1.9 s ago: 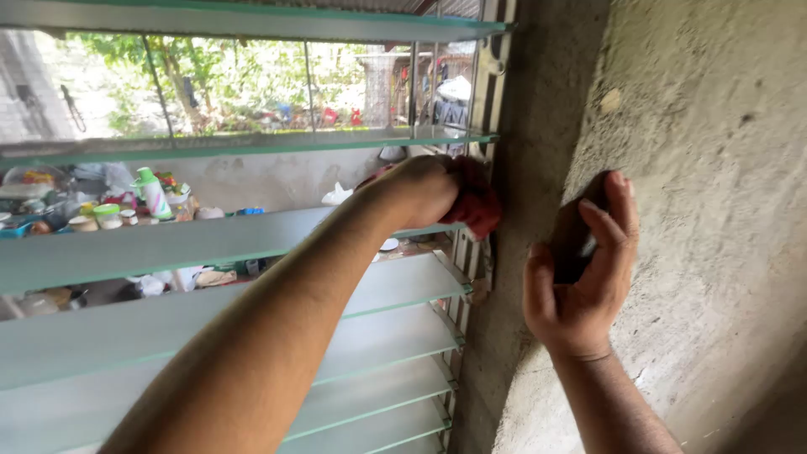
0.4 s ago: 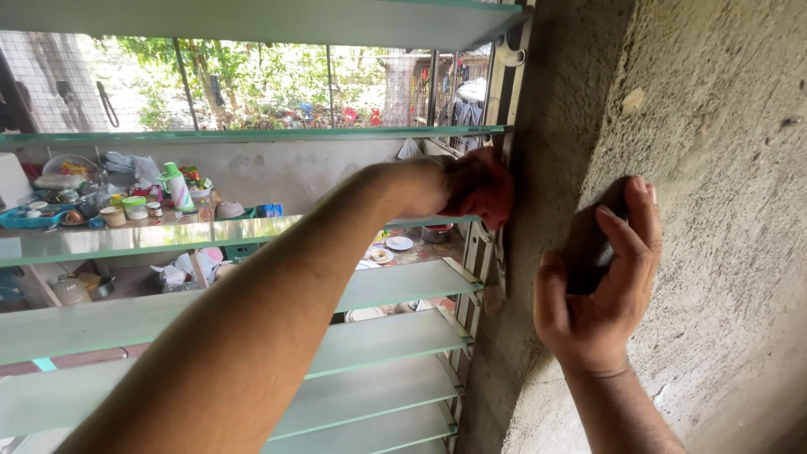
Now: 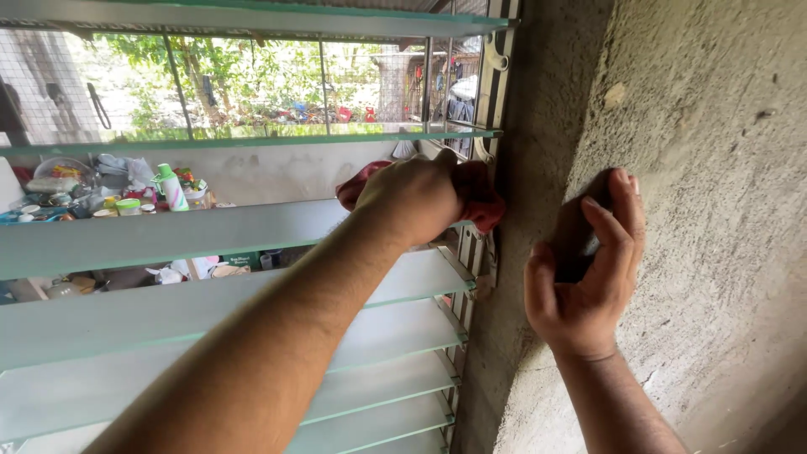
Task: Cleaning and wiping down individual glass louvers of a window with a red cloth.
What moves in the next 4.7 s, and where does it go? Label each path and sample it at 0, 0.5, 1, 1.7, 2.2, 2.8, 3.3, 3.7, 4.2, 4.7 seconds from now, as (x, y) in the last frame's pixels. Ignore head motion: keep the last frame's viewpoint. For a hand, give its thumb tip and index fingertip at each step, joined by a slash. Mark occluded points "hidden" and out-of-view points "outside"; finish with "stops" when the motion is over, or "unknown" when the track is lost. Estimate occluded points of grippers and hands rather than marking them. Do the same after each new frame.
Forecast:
red cloth: (472, 197) (475, 187) (394, 201) (394, 194) (398, 199) (406, 201) (414, 203) (510, 197) (409, 205) (410, 205)
left hand: (470, 195)/(447, 176) (464, 180)/(464, 170) (486, 178)/(485, 167) (500, 191)/(485, 170) (506, 199)/(496, 177) (513, 122)/(502, 117) (544, 221)/(537, 221) (489, 205)/(487, 209) (499, 237)/(488, 231) (492, 250)/(484, 230)

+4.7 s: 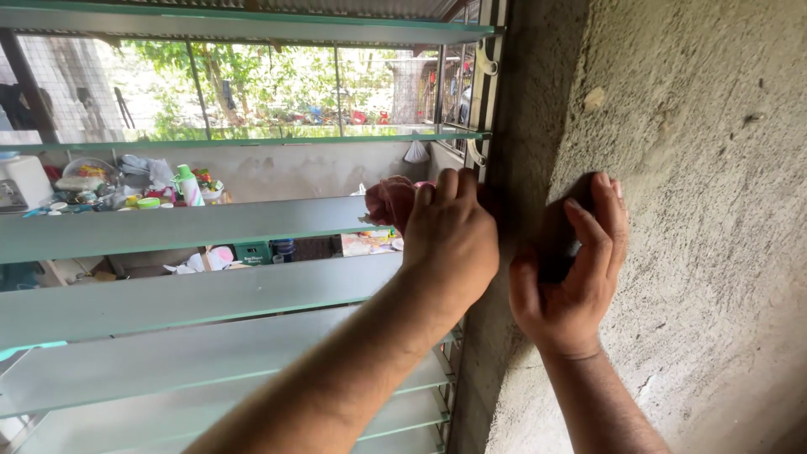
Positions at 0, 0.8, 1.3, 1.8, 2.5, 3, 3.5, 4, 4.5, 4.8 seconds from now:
red cloth: (395, 202) (474, 209) (463, 212) (409, 191) (459, 182) (526, 347) (521, 411) (534, 428) (490, 403) (450, 383)
left hand: (473, 247)/(467, 227) (470, 248)/(450, 206) (460, 254)/(443, 208) (416, 202)/(393, 222) (461, 176)/(449, 185) (544, 337)/(509, 324) (493, 333)/(475, 312) (501, 355)/(499, 363) (478, 336)/(476, 316) (432, 203)/(434, 199)
right hand: (540, 248)/(573, 204) (538, 250)/(570, 207) (532, 252)/(565, 207) (541, 253)/(571, 212) (541, 256)/(572, 216) (518, 394)/(550, 341) (546, 391)/(540, 394) (548, 397)/(560, 385) (545, 321)/(551, 318) (503, 263)/(514, 235)

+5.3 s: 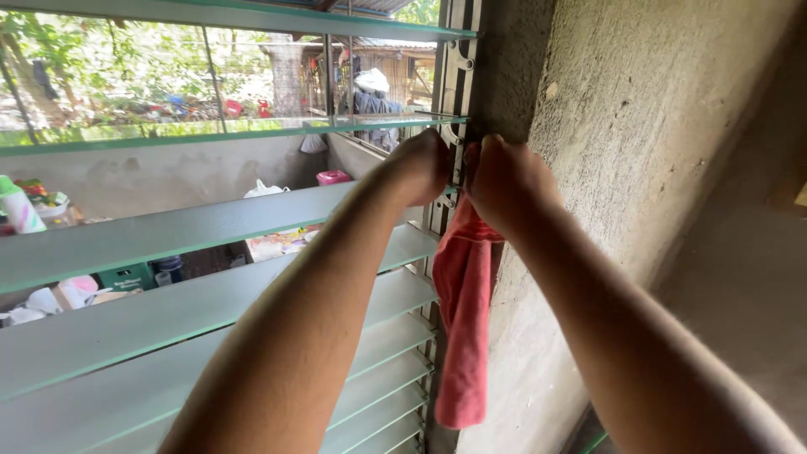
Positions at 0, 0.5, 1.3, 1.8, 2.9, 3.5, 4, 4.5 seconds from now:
left hand: (434, 170)/(434, 170) (454, 158)/(446, 161) (442, 151)/(451, 141) (460, 146)/(434, 152) (444, 161)/(434, 173) (447, 161)/(441, 165) (445, 160)/(438, 156) (452, 167)/(441, 154)
right hand: (472, 146)/(487, 162) (472, 148)/(482, 154) (452, 185)/(455, 150) (458, 182)/(452, 159) (465, 186)/(468, 156) (464, 194)/(471, 159) (469, 192)/(478, 189) (467, 203)/(480, 182)

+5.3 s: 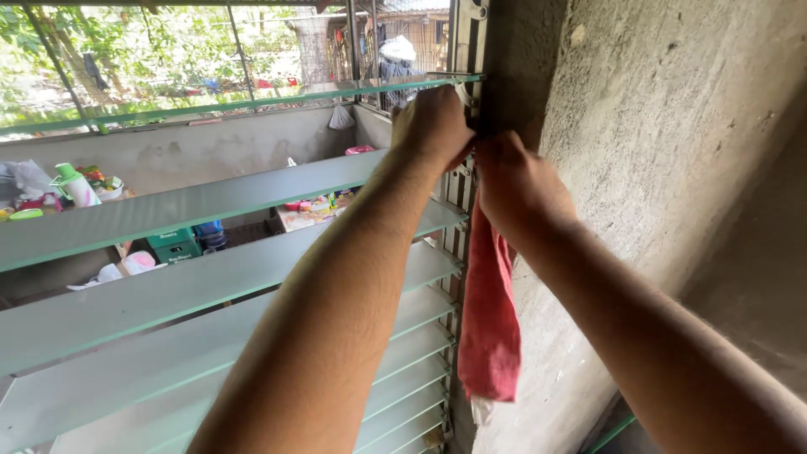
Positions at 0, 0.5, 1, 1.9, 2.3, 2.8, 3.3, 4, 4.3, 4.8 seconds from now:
red cloth: (488, 296) (490, 295) (480, 283) (482, 283) (490, 355) (502, 323) (466, 309) (445, 283) stops
left hand: (475, 124)/(451, 110) (470, 140)/(458, 132) (453, 142)/(451, 127) (430, 143)/(426, 144) (450, 138)/(456, 141) (456, 249)/(460, 235) (454, 206)/(457, 200) (441, 179)/(435, 172) (453, 168)/(454, 171) (442, 188)/(436, 190)
right hand: (488, 164)/(482, 160) (493, 159)/(467, 153) (490, 192)/(485, 197) (492, 193)/(491, 190) (492, 275)/(484, 265) (483, 245)/(521, 224) (474, 224)/(488, 218) (466, 220)/(469, 195) (466, 222)/(470, 196) (489, 228)/(486, 216)

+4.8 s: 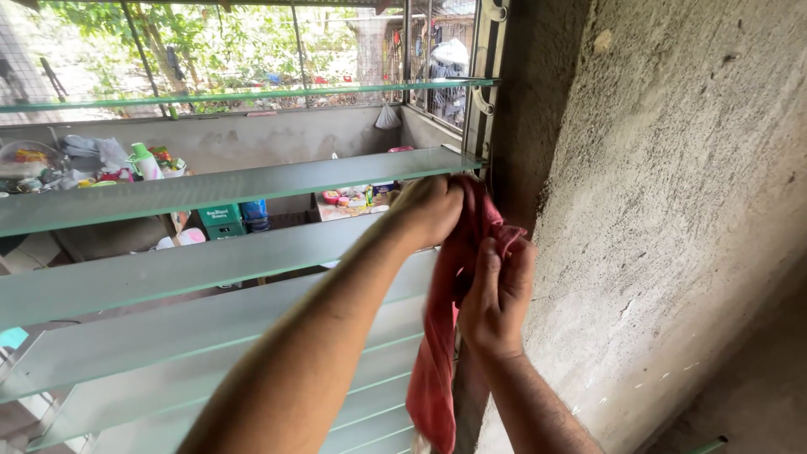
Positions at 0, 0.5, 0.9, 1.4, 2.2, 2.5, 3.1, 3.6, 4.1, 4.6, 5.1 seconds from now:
red cloth: (446, 303) (460, 299) (478, 280) (487, 367) (475, 324) (449, 293) (425, 270) (430, 274) (376, 375) (448, 359) (424, 206)
left hand: (452, 198)/(448, 199) (461, 197)/(445, 203) (461, 191)/(448, 207) (488, 243)/(495, 239) (431, 245)/(446, 213) (403, 250)/(403, 222) (364, 253)/(351, 239) (363, 250)/(349, 244) (393, 329)/(397, 273) (450, 260)/(439, 253) (257, 185)/(220, 167)
right hand: (492, 247)/(490, 233) (481, 247)/(476, 248) (575, 259)/(544, 238) (491, 231)/(538, 183) (460, 150)/(458, 138) (438, 165)/(429, 139) (421, 220)/(424, 125) (443, 197)/(420, 147) (403, 263)/(390, 259) (446, 360)/(453, 304) (438, 178)/(432, 155)

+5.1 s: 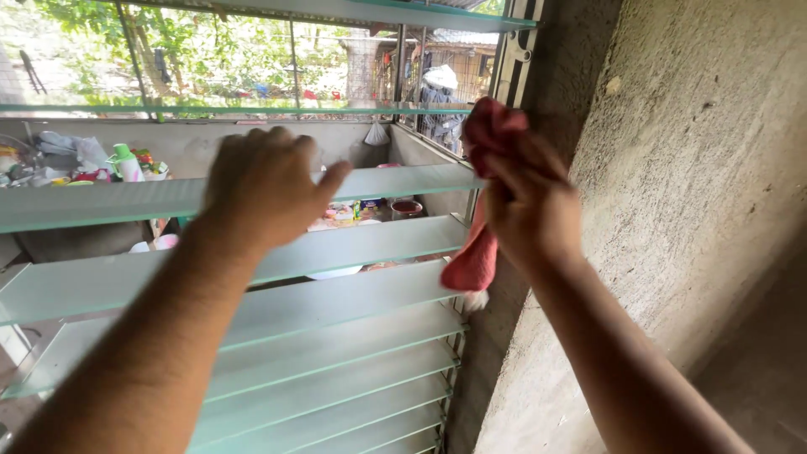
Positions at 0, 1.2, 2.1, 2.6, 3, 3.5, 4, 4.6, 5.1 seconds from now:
red cloth: (483, 195) (500, 291) (421, 215) (368, 216) (461, 228) (298, 256) (96, 301) (240, 330) (489, 215)
left hand: (342, 170)/(306, 154) (311, 183)/(281, 183) (296, 175)/(273, 172) (292, 176)/(277, 167) (230, 166)/(210, 165) outside outside (188, 312)/(205, 283) (270, 264)/(262, 246)
right hand: (496, 173)/(494, 154) (492, 228)/(499, 224) (364, 141)/(377, 148) (382, 226)/(372, 195) (398, 175)/(426, 183) (195, 291)/(213, 162) (14, 293)/outside (247, 327)/(262, 266) (508, 188)/(500, 154)

